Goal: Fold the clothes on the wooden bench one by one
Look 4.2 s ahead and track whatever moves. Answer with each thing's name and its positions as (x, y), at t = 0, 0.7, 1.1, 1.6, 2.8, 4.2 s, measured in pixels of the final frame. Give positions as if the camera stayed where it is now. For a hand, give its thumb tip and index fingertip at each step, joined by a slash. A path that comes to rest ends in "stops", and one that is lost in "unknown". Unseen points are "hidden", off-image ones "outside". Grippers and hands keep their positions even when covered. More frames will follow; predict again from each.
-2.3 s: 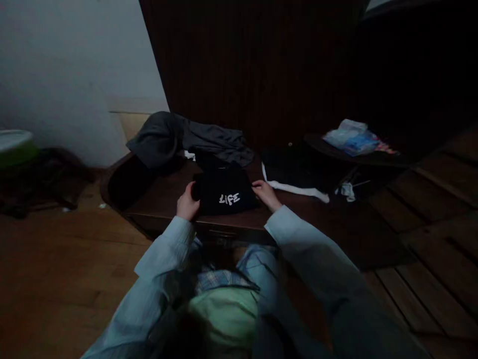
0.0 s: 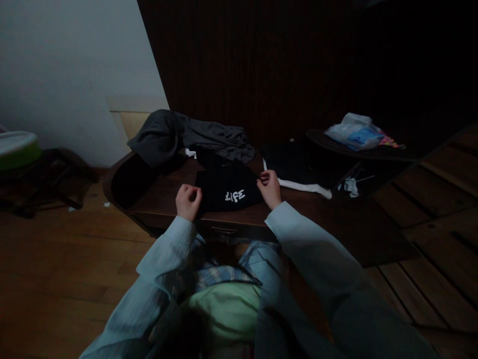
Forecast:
left hand: (199, 188)/(199, 192) (214, 185)/(206, 190) unknown
right hand: (257, 180)/(260, 176) (248, 180)/(249, 180) (247, 185)/(248, 178) (246, 186)/(249, 178) (250, 181)/(251, 177) (253, 188)/(255, 179)

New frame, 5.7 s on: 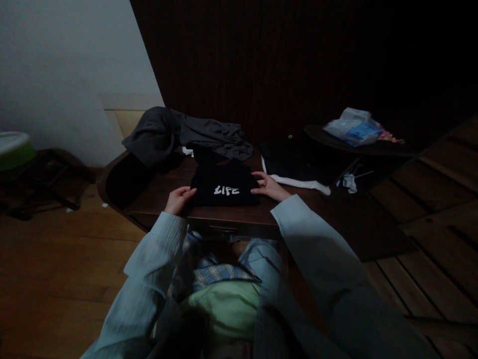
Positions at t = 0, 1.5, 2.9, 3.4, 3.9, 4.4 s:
left hand: (198, 190)/(193, 191) (204, 180)/(205, 172) (198, 177)/(194, 171) (197, 190)/(195, 183) (205, 186)/(208, 183) (214, 200)/(208, 188)
right hand: (251, 193)/(250, 176) (245, 178)/(240, 173) (247, 181)/(250, 173) (249, 190)/(250, 179) (245, 178)/(240, 169) (233, 198)/(238, 185)

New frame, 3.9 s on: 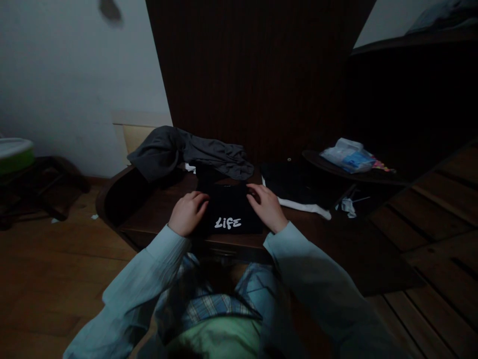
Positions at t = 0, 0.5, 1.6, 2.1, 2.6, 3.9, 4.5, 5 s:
black shirt with white lettering: (227, 211) (226, 212) (228, 215) (229, 215) (228, 214) (232, 215) (273, 184) (303, 178)
left hand: (208, 206)/(210, 202) (215, 220)/(209, 206) (203, 188)/(206, 186) (204, 188)/(203, 181) (199, 189)/(198, 188) (207, 216)/(204, 198) (243, 186)/(247, 161) (277, 181)/(285, 162)
right hand: (248, 199)/(243, 190) (234, 219)/(240, 205) (245, 192)/(245, 182) (251, 190)/(248, 187) (254, 193)/(253, 188) (250, 212)/(251, 199) (291, 180)/(290, 164) (316, 180)/(316, 166)

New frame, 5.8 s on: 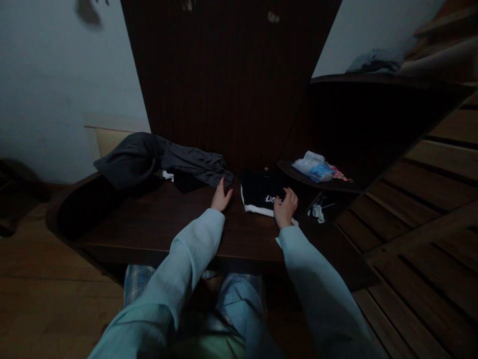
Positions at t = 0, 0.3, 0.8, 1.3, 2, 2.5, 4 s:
gray shirt: (161, 158) (161, 158) (165, 160) (170, 168) (171, 171) (183, 189) (213, 229)
left hand: (230, 191)/(224, 178) (167, 185)/(154, 174) (156, 187)/(155, 175) (177, 197)/(180, 201) (175, 197)/(172, 191) (179, 191)/(181, 194) (203, 194)/(203, 197)
right hand: (277, 198)/(280, 189) (254, 200)/(251, 190) (247, 203)/(243, 195) (242, 205)/(238, 198) (242, 205)/(238, 204) (233, 205)/(227, 202) (221, 207)/(222, 205)

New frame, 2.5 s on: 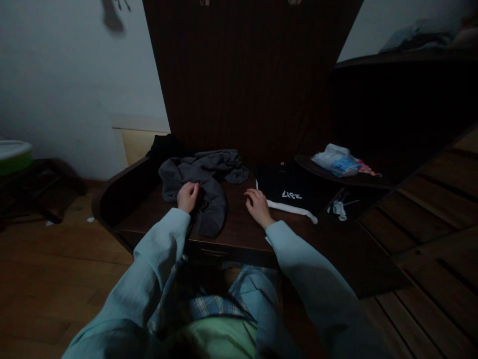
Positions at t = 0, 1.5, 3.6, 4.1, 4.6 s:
gray shirt: (202, 182) (231, 221) (210, 224) (208, 227) (216, 225)
left hand: (198, 185)/(199, 188) (220, 188)/(220, 191) (172, 213)/(174, 220) unknown
right hand: (249, 199)/(243, 196) (237, 201)/(238, 199) (228, 202)/(233, 182) (225, 214)/(222, 209) (263, 182)/(262, 188)

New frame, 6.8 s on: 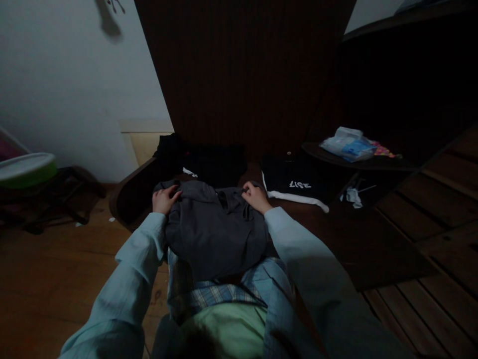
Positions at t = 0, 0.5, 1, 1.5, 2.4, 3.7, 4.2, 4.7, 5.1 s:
gray shirt: (216, 225) (215, 221) (217, 222) (215, 222) (214, 221) (224, 217) (221, 222) stops
left hand: (180, 193)/(178, 189) (177, 192)/(175, 196) (182, 195)/(178, 195) (174, 190)/(156, 178) (172, 197)/(173, 200) (214, 209)/(217, 195) (212, 208)/(208, 209) (209, 199)/(201, 190) (210, 199)/(196, 191)
right hand: (243, 193)/(241, 191) (239, 190)/(239, 178) (238, 195)/(235, 193) (239, 194)/(235, 190) (262, 211)/(263, 211) (228, 209)/(227, 197) (226, 225)/(223, 211) (226, 202)/(224, 193) (225, 205)/(231, 192)

